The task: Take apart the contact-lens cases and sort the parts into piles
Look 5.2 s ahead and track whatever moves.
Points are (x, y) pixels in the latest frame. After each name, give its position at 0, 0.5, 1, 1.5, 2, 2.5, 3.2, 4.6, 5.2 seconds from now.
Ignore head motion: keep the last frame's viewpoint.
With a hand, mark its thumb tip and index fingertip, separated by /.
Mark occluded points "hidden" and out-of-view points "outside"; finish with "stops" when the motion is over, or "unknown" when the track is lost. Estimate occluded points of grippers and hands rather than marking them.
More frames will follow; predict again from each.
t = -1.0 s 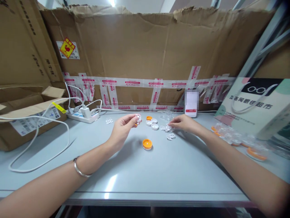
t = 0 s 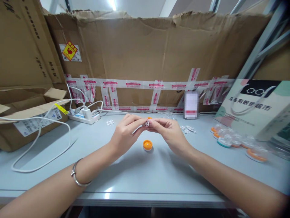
white lens holder stem: (147, 124) (147, 127) (148, 128) (147, 125) (148, 125) (149, 125) (149, 126) (134, 115) (133, 115)
white lens basket: (148, 124) (148, 128) (148, 129) (148, 126) (149, 127) (151, 126) (151, 126) (169, 131) (167, 133)
left hand: (145, 126)/(151, 122) (147, 128)/(150, 127) (147, 130)/(151, 129) (149, 130)/(148, 124) (148, 127)/(148, 123) (149, 129)/(149, 124) (148, 131)/(150, 125) (136, 118)/(138, 115) (134, 117)/(136, 113)
right hand: (150, 122)/(144, 120) (149, 126)/(145, 125) (148, 126)/(146, 127) (149, 126)/(147, 126) (149, 125)/(149, 127) (149, 126)/(152, 128) (149, 127)/(152, 128) (168, 131)/(171, 130) (166, 131)/(165, 133)

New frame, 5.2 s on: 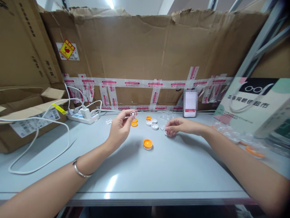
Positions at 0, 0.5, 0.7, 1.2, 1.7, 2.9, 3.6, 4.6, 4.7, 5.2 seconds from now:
orange lens-case cap: (148, 144) (148, 144) (148, 144) (148, 144) (149, 143) (151, 139) (146, 128) (149, 128) stops
white lens holder stem: (133, 114) (149, 126) (152, 126) (189, 124) hidden hidden hidden hidden hidden hidden
left hand: (134, 116)/(136, 112) (148, 127)/(149, 118) (149, 129)/(150, 120) (148, 139)/(148, 130) (151, 153)/(146, 141) (149, 150)/(151, 141) (146, 152)/(149, 145) (148, 152)/(149, 144) (149, 154)/(149, 144) (149, 147)/(148, 146)
right hand: (167, 130)/(165, 132) (153, 128)/(151, 127) (154, 126)/(154, 126) (188, 124)/(191, 125) (164, 127)/(166, 125) (153, 147)/(149, 136) (146, 130)/(145, 126) (153, 146)/(151, 140) (151, 154)/(150, 143) (148, 152)/(148, 145)

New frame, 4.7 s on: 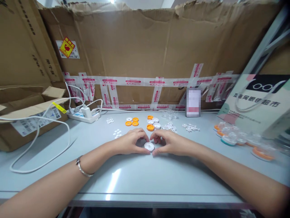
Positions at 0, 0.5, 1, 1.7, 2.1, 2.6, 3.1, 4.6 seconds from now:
white round disc: (149, 147) (149, 148) (149, 148) (145, 144) (143, 145) stops
left hand: (149, 155)/(150, 144) (150, 147)/(149, 146) (146, 147)/(146, 150) (129, 133)/(132, 135) (110, 135)/(110, 138) (130, 144)/(130, 139) (149, 153)/(141, 145) (129, 132)/(130, 133)
right hand: (153, 155)/(151, 143) (149, 153)/(149, 146) (149, 153)/(149, 146) (147, 150)/(145, 144) (146, 149)/(142, 143) (144, 149)/(142, 144) (143, 146)/(144, 145) (145, 130)/(145, 131)

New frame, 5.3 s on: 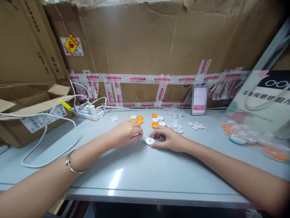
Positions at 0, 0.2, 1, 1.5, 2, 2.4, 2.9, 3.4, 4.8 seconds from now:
white round disc: (150, 141) (149, 142) (150, 142) (150, 142) (151, 142) (151, 142) (150, 141) (148, 141) (143, 117)
left hand: (140, 136)/(140, 138) (148, 140)/(147, 140) (148, 140)/(143, 141) (149, 141)/(146, 141) (150, 141)/(146, 142) (149, 141)/(145, 142) (149, 139)/(146, 140) (140, 120)/(139, 121) (118, 124)/(117, 127)
right hand: (152, 147)/(149, 139) (150, 147)/(149, 139) (150, 147)/(149, 141) (150, 147)/(149, 142) (150, 147)/(150, 141) (150, 147)/(151, 141) (149, 145)/(150, 140) (150, 146)/(149, 140) (141, 119)/(143, 116)

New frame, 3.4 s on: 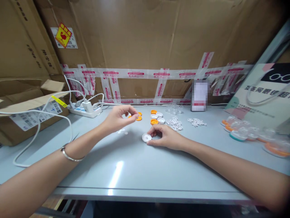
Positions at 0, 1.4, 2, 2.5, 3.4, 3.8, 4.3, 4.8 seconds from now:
white round disc: (147, 138) (141, 113) (135, 115) (138, 114) stops
white plastic gear: hidden (146, 139) (147, 139) (147, 139) (140, 128) (106, 114) (109, 116) hidden
teal lens-case cap: (237, 136) (237, 136) (237, 136) (237, 136) (189, 146) (148, 143) (150, 141) (155, 141)
clear plastic cup: (240, 130) (240, 130) (240, 130) (240, 130) (192, 139) (150, 135) (152, 134) (156, 133)
white lens basket holder: hidden hidden hidden (243, 133) (192, 141) (148, 137) (151, 136) (158, 136)
left hand: (137, 116)/(137, 117) (115, 121)/(114, 124) (143, 140)/(148, 140) (144, 139)/(149, 141) (137, 127)/(139, 129) (103, 114)/(102, 116) (106, 115)/(107, 114) (155, 152)/(151, 135)
right hand: (148, 143)/(148, 137) (140, 115)/(142, 112) (137, 115)/(139, 108) unknown

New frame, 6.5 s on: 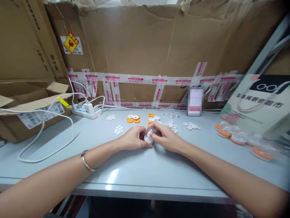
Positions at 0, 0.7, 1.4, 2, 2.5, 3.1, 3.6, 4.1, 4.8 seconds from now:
teal lens-case cap: (149, 140) (148, 141) (149, 140) (149, 140) (149, 140) (151, 139) (154, 136) stops
clear plastic cup: (151, 133) (155, 124) (180, 116) (178, 116) (178, 116) hidden hidden hidden hidden
white lens basket holder: (149, 136) (149, 135) (149, 135) (150, 135) (156, 122) (158, 113) (166, 99) (162, 111) (160, 120)
left hand: (153, 147)/(148, 139) (153, 147)/(147, 138) (153, 147)/(149, 139) (154, 146)/(148, 138) (154, 147)/(149, 139) (155, 148)/(155, 130) (157, 115)/(161, 108) (154, 120)/(159, 116) (149, 126)/(156, 121)
right hand: (150, 136)/(149, 133) (152, 128)/(153, 123) (178, 117)/(178, 112) (153, 129)/(159, 128) (150, 127)/(155, 133) (151, 118)/(162, 125) (154, 111)/(157, 118) (161, 116)/(163, 125) (158, 123)/(149, 122)

